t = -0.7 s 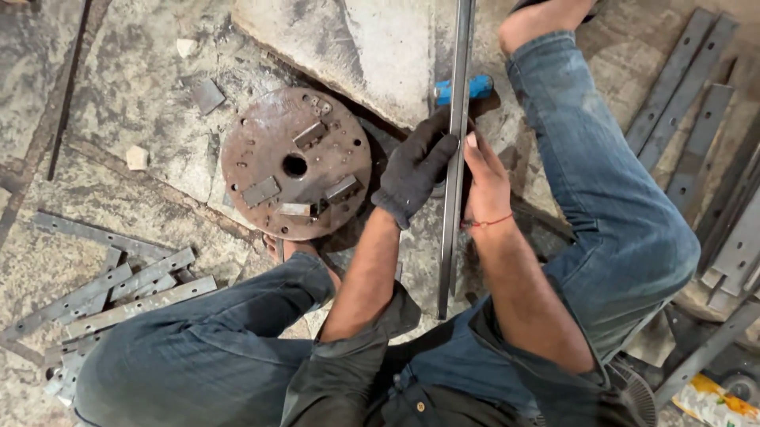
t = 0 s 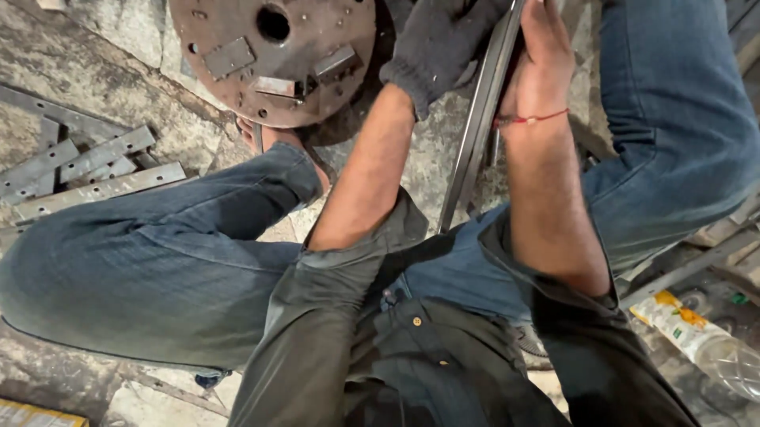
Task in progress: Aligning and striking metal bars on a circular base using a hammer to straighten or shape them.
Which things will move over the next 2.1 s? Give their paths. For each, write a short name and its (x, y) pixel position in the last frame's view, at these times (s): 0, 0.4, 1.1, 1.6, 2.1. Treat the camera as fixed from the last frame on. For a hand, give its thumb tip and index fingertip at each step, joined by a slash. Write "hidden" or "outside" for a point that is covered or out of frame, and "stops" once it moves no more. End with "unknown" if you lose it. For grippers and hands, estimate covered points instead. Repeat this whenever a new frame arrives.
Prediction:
long flat steel bar: (480, 113) (478, 72) (447, 24) (492, 17) (490, 51)
long flat steel bar with holes: (490, 113) (489, 70) (539, 3) (503, 14) (503, 48)
left hand: (497, 6)/(495, 10) outside outside outside outside
right hand: (536, 4)/outside (520, 9)/outside outside (499, 7)/outside (521, 13)/outside

